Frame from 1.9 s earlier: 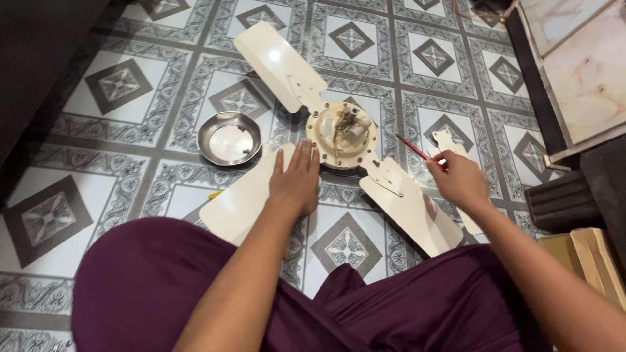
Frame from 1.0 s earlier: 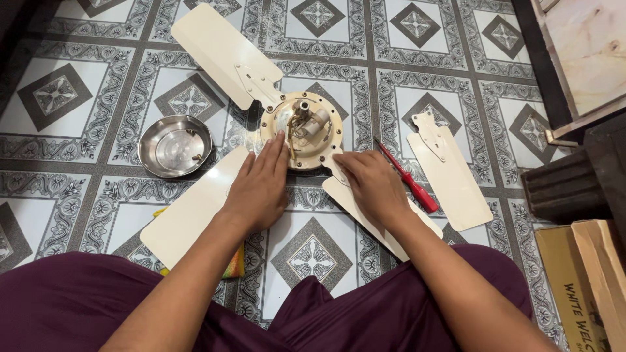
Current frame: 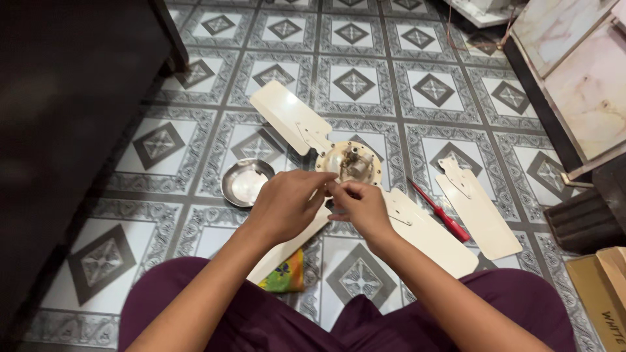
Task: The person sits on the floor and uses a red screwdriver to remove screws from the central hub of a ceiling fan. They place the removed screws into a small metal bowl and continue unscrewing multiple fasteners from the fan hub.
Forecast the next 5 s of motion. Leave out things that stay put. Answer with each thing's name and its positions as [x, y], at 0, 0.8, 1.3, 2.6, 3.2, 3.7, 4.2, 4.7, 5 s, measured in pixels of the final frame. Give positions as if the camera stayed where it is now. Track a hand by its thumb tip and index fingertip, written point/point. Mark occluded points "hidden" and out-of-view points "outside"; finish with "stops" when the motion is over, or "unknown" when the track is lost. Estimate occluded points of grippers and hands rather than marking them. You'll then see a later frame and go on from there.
red screwdriver: [439, 211] [439, 211] [439, 211] [427, 202] [430, 203] [421, 199] [396, 189] [377, 168] [383, 165]
small dark metal screw: [332, 183] [277, 154] hidden hidden hidden hidden hidden hidden hidden
left hand: [320, 192]/[331, 177] [272, 163]/[271, 157] [256, 187]/[246, 186] [315, 206]/[338, 185] [322, 218]/[338, 177] [316, 226]/[326, 186] [312, 229]/[322, 196] stops
right hand: [331, 184]/[329, 199] [274, 149]/[274, 163] [309, 180]/[306, 175] [429, 205]/[425, 199] [427, 207]/[429, 199] [414, 199]/[411, 191] [394, 193]/[392, 187] [366, 167]/[384, 178] [373, 161]/[387, 166]

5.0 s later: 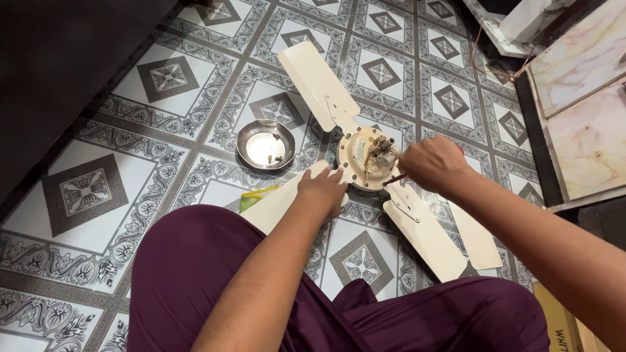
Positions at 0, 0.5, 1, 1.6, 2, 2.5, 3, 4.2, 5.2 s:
red screwdriver: [421, 168] [428, 173] [430, 169] [439, 173] [436, 179] [432, 175] [435, 183] [432, 179] [437, 175]
right hand: [411, 162]/[425, 171] [429, 166]/[440, 183] [412, 175]/[423, 180] [431, 180]/[435, 172] [432, 182]/[447, 185] [430, 176]/[428, 169] [430, 190]/[439, 187] [429, 177]/[419, 170] [435, 177]/[444, 173]

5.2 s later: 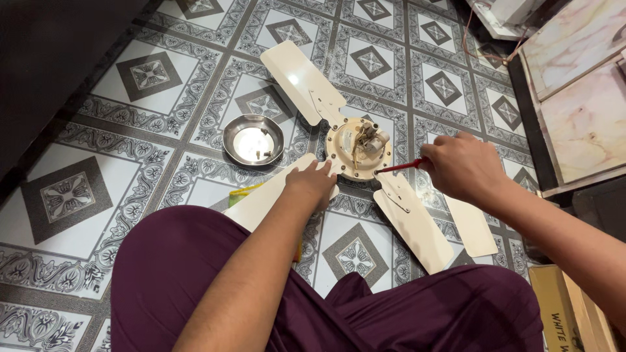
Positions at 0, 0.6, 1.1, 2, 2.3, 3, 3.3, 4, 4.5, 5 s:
red screwdriver: [423, 162] [422, 160] [421, 162] [427, 176] [429, 168] [427, 175] [426, 172] [426, 171] [427, 168] [427, 165]
left hand: [317, 198]/[335, 176] [318, 196]/[336, 175] [318, 197]/[335, 175] [330, 205]/[328, 157] [324, 208]/[326, 156] [316, 203]/[327, 158] stops
right hand: [422, 164]/[432, 159] [430, 156]/[422, 152] [420, 165]/[419, 159] [417, 170]/[440, 183] [425, 168]/[424, 160] [417, 176]/[439, 184] [422, 170]/[419, 164] [422, 171]/[436, 178] [420, 173]/[430, 167] [419, 170]/[426, 162]

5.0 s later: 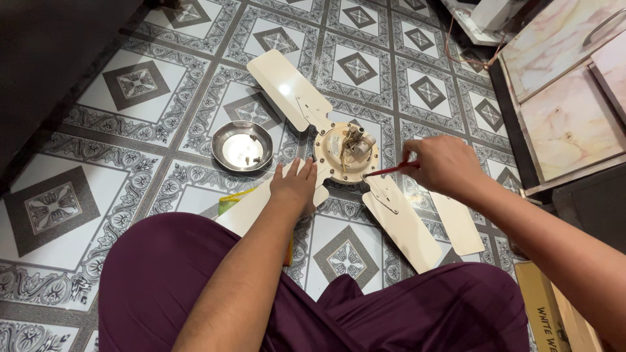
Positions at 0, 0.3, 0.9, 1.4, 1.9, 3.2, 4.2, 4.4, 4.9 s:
red screwdriver: [410, 166] [408, 171] [410, 178] [411, 179] [409, 180] [410, 179] [413, 179] [412, 175] [408, 173]
right hand: [402, 172]/[409, 164] [395, 174]/[413, 163] [399, 177]/[423, 186] [404, 180]/[421, 179] [399, 187]/[416, 182] [404, 184]/[411, 180] [410, 178]/[423, 183] [407, 177]/[406, 166] [404, 181]/[408, 173]

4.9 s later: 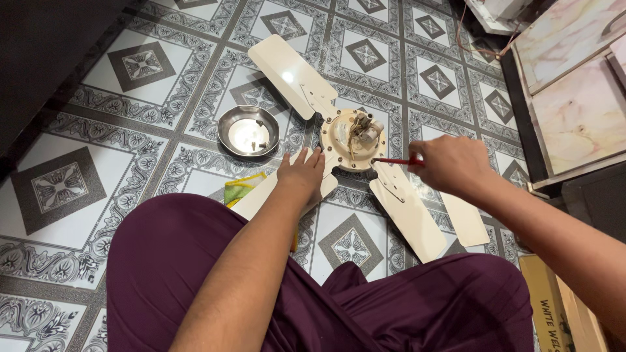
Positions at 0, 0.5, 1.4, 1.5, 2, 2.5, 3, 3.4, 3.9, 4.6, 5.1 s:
left hand: [310, 189]/[322, 153] [310, 189]/[322, 153] [311, 190]/[321, 152] [311, 189]/[322, 152] [311, 192]/[321, 153] [304, 191]/[321, 154] [306, 192]/[320, 154] [311, 196]/[321, 153] [319, 202]/[319, 151] stops
right hand: [412, 171]/[416, 163] [411, 147]/[417, 149] [408, 148]/[410, 146] [412, 148]/[410, 148] [419, 161]/[420, 157] [406, 165]/[419, 163] [423, 170]/[429, 172] [425, 167]/[431, 169] [426, 155]/[421, 148] [433, 170]/[419, 160] [422, 165]/[417, 158]

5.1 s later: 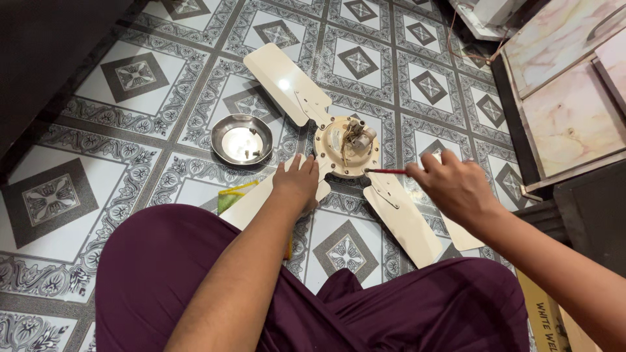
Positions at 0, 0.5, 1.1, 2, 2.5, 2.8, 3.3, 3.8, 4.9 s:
red screwdriver: [410, 172] [410, 180] [410, 180] [409, 178] [435, 170] [436, 181] [420, 192] [417, 203] [417, 203]
small dark metal screw: [366, 170] [368, 170] [368, 169] [365, 170] [383, 186] [383, 186] [383, 186] [387, 188] [324, 135]
left hand: [314, 206]/[315, 159] [314, 207]/[316, 161] [310, 202]/[316, 161] [313, 204]/[316, 159] [311, 201]/[317, 158] [312, 205]/[316, 157] [342, 193]/[363, 172] [348, 186]/[370, 168] [324, 131]/[327, 123]
right hand: [420, 172]/[414, 165] [411, 178]/[411, 170] [408, 179]/[423, 188] [407, 185]/[425, 175] [438, 178]/[449, 178] [439, 187]/[448, 195] [428, 200]/[432, 195] [397, 194]/[398, 185] [330, 140]/[327, 137]

